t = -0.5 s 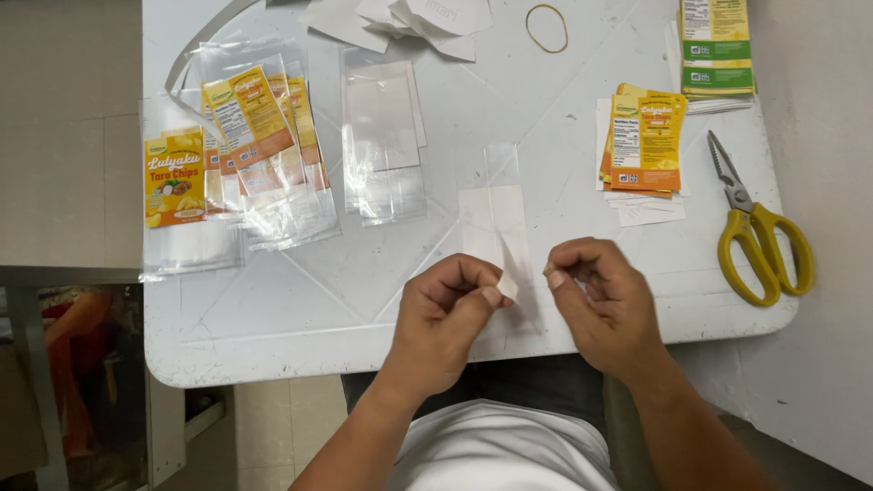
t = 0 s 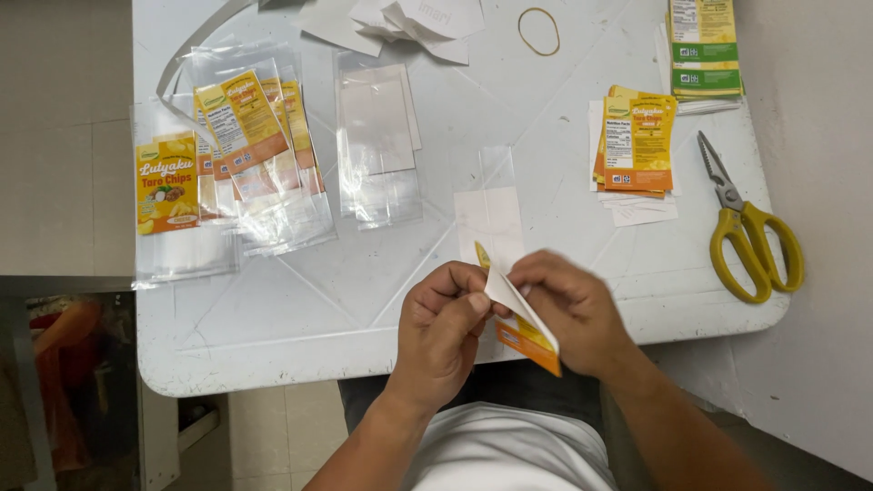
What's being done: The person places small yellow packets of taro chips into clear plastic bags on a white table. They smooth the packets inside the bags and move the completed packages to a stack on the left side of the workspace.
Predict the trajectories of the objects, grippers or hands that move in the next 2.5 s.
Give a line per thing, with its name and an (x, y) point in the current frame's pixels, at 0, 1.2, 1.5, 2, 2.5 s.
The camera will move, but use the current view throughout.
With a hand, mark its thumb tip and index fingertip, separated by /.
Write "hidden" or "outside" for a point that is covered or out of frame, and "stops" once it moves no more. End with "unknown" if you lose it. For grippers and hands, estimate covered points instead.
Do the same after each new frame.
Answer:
yellow and orange taro chips label: (520, 314) (491, 236) stops
left hand: (484, 299)/(490, 303) (483, 241)/(467, 228) (479, 250)/(470, 234) (486, 253)/(475, 224) (487, 257)/(478, 223)
right hand: (525, 288)/(507, 286) (516, 249)/(534, 254) (519, 244)/(540, 255) stops

